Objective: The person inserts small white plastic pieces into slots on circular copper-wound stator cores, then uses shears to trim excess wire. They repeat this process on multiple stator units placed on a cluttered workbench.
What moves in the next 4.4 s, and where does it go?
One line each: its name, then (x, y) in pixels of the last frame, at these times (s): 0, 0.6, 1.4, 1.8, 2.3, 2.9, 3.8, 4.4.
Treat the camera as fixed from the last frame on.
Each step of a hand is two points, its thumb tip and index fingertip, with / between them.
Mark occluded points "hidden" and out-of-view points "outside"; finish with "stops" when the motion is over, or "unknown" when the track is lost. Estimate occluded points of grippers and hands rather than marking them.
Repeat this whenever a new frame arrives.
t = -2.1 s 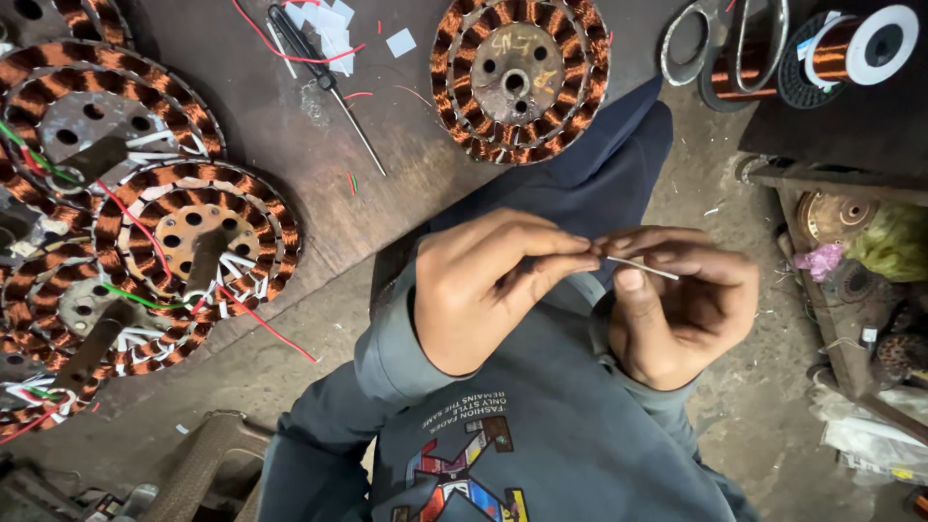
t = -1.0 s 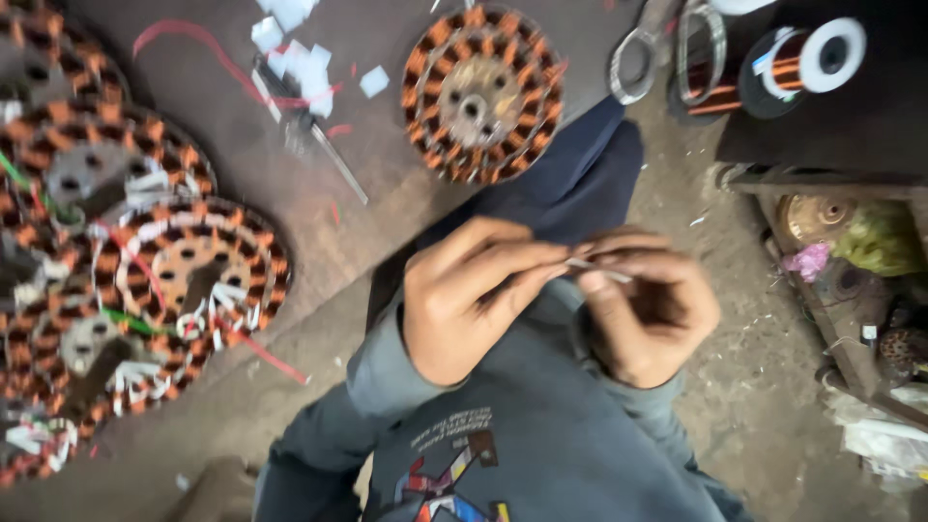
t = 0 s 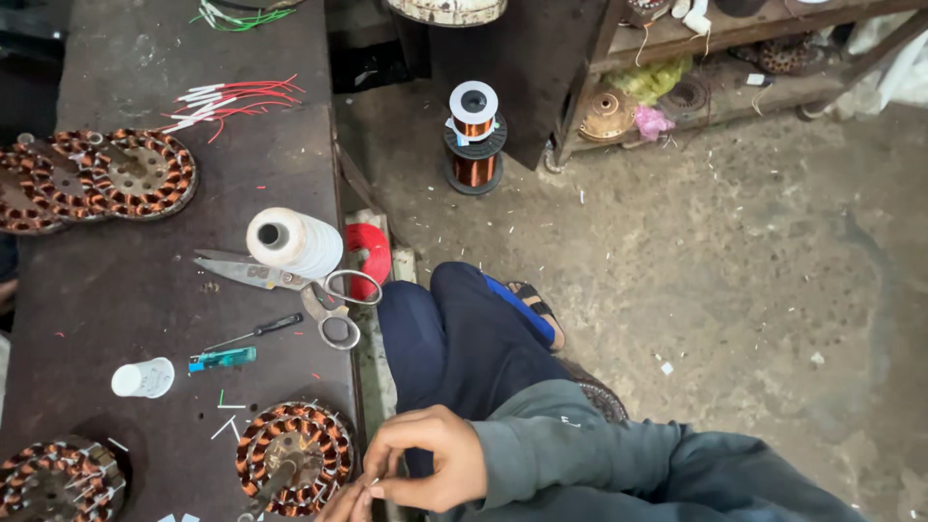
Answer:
copper-wound stator core: (294, 457) (294, 457) (294, 457) (294, 457) (294, 457) (294, 457) (301, 406) (300, 405)
small white plastic sleeve: (374, 483) (380, 457) (371, 456) (369, 445) (356, 449) (340, 451) (319, 455) (319, 442)
left hand: (379, 478)/(370, 472) (376, 474)/(364, 471) (352, 483)/(341, 463) (351, 470)/(348, 455) (343, 473)/(330, 463) (340, 504)/(316, 494) (329, 478)/(275, 471) (327, 470)/(288, 463)
right hand: (379, 491)/(374, 477) (387, 461)/(372, 454) (352, 479)/(352, 465) (349, 468)/(346, 457) (343, 476)/(337, 459) (351, 473)/(343, 476) (316, 461)/(298, 463) (327, 445)/(302, 453)

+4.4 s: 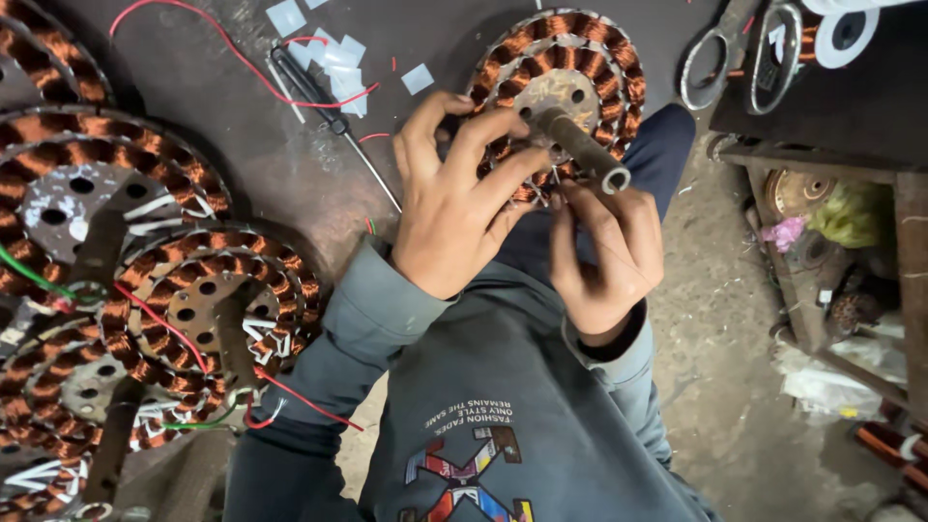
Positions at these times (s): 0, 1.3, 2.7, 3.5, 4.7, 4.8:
copper-wound stator core: (557, 101) (554, 79) stops
small white plastic sleeve: (557, 180) hidden (554, 150) stops
left hand: (524, 205)/(541, 159) (504, 234)/(504, 195) (545, 222)/(552, 214) (530, 192)/(520, 166) (569, 229)/(572, 212) (570, 234)/(577, 213)
right hand: (565, 199)/(573, 185) (570, 268)/(572, 262) (589, 168)/(583, 161) (579, 150)/(595, 157) (587, 207)/(571, 198) (578, 208)/(571, 199)

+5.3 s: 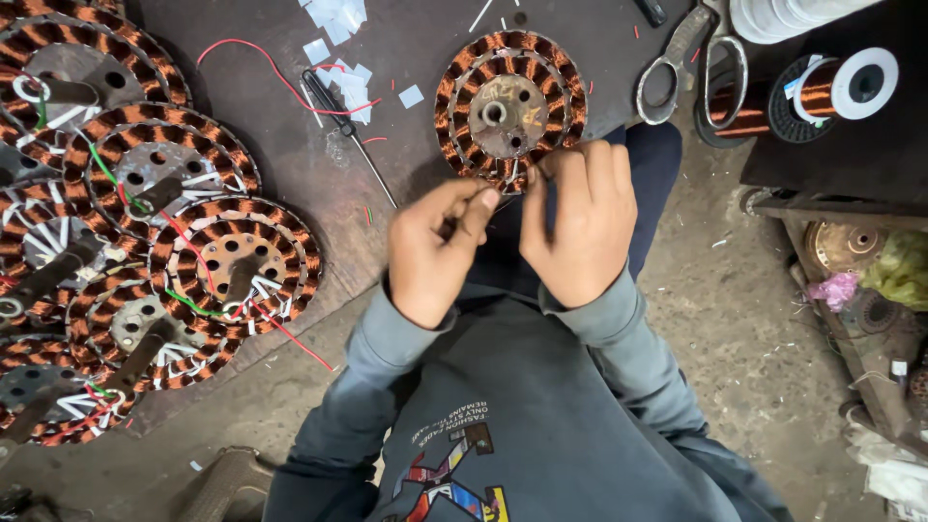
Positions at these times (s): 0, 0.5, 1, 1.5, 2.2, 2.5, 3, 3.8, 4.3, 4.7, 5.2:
left hand: (489, 202)/(486, 196) (491, 211)/(500, 204) (518, 220)/(516, 206) (504, 224)/(503, 212) (520, 236)/(512, 222) (493, 217)/(489, 206) (511, 230)/(513, 219) (521, 249)/(519, 234) (508, 231)/(506, 222) (515, 250)/(506, 232) (523, 253)/(518, 244)
right hand: (540, 177)/(549, 168) (528, 204)/(536, 215) (536, 215)/(539, 209) (545, 215)/(539, 216) (549, 211)/(539, 215) (566, 191)/(564, 205) (564, 188)/(545, 207) (512, 235)/(494, 219) (543, 226)/(532, 221) (529, 222)/(523, 223) (546, 204)/(520, 208)

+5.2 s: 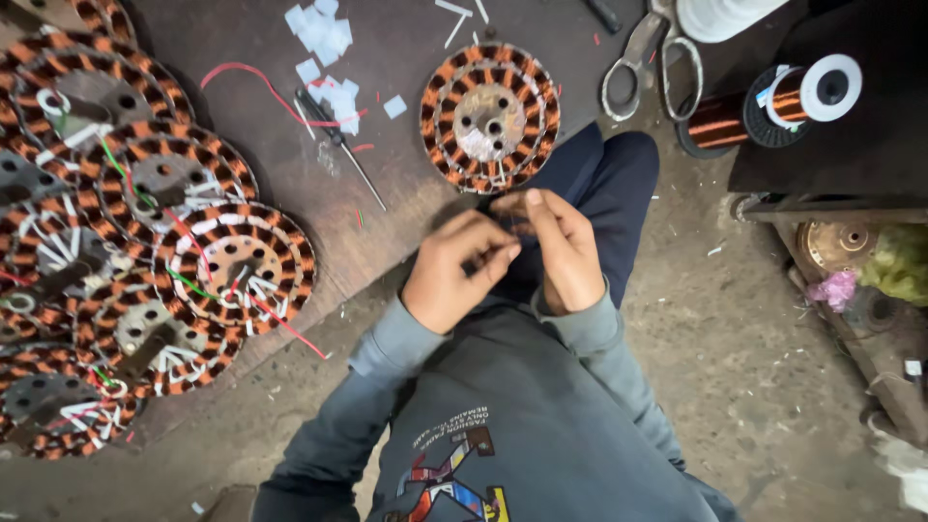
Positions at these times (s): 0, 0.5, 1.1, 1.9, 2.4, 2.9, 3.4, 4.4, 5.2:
large metal shears: (655, 32) (655, 32) (655, 32) (655, 32) (637, 126) (590, 279) (590, 261) (633, 56) (633, 56)
left hand: (514, 251)/(510, 243) (503, 175)/(507, 162) (509, 173)/(524, 168) (512, 181)/(511, 173) (515, 184)/(510, 172) (512, 183)/(508, 169) (508, 184)/(505, 168) (459, 214)/(452, 208) (487, 198)/(490, 189)
right hand: (534, 206)/(510, 211) (532, 180)/(542, 178) (534, 190)/(546, 185) (658, 92)/(684, 64) (619, 180)/(635, 186) (562, 324)/(606, 311) (566, 303)/(608, 302) (540, 179)/(545, 187) (506, 189)/(510, 193)

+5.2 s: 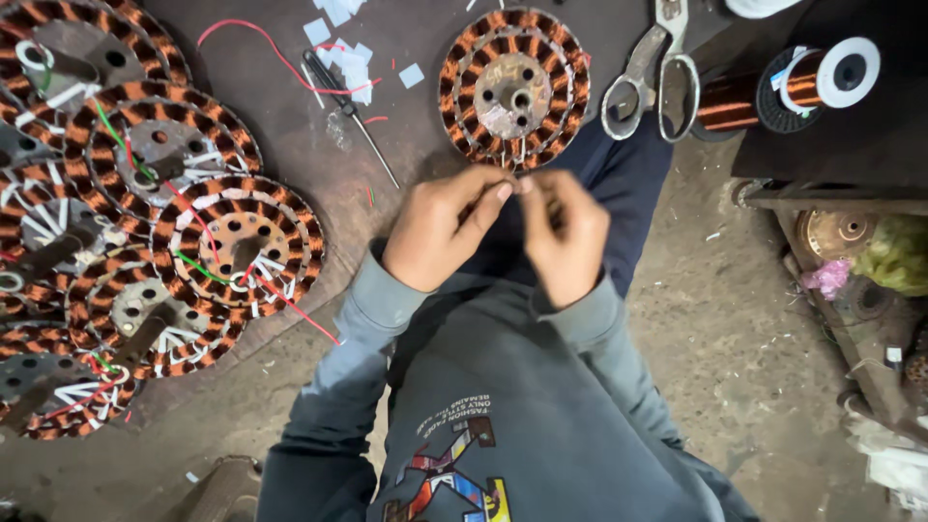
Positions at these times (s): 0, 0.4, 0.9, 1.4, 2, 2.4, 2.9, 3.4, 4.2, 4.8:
left hand: (507, 189)/(509, 179) (507, 187)/(514, 179) (510, 203)/(510, 183) (514, 197)/(515, 179) (499, 177)/(493, 147) (494, 235)/(503, 220) (497, 200)/(496, 185) (492, 198)/(505, 181) (497, 199)/(500, 179) (479, 203)/(477, 172)
right hand: (525, 179)/(529, 183) (528, 188)/(528, 191) (528, 183)/(533, 189) (534, 186)/(524, 188) (565, 182)/(542, 179) (499, 205)/(495, 194) (523, 188)/(523, 186) (516, 192)/(518, 187) (505, 205)/(502, 191) (575, 208)/(559, 194)

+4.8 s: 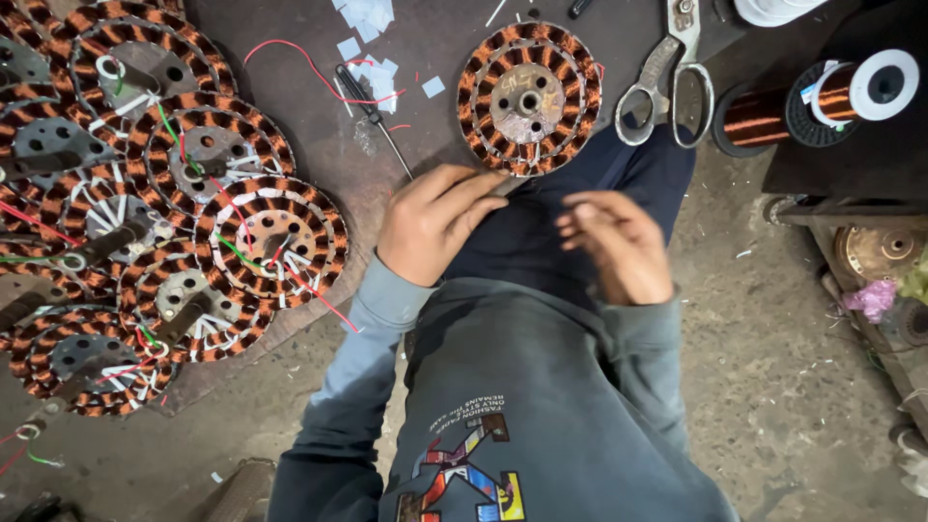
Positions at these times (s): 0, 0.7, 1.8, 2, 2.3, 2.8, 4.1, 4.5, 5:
copper-wound stator core: (529, 99) (534, 69) outside outside outside outside hidden hidden hidden
copper-wound stator core: hidden hidden outside outside outside (608, 122) (430, 141) (433, 140) (443, 137)
left hand: (496, 204)/(494, 174) (569, 23)/(546, 11) unknown
right hand: (590, 215)/(574, 202) (641, 175)/(645, 182) (654, 153)/(652, 180) (676, 154)/(677, 183) (683, 158)/(683, 187) (657, 157)/(660, 180) (650, 156)/(658, 177) (645, 163)/(654, 186) (600, 182)/(607, 197)

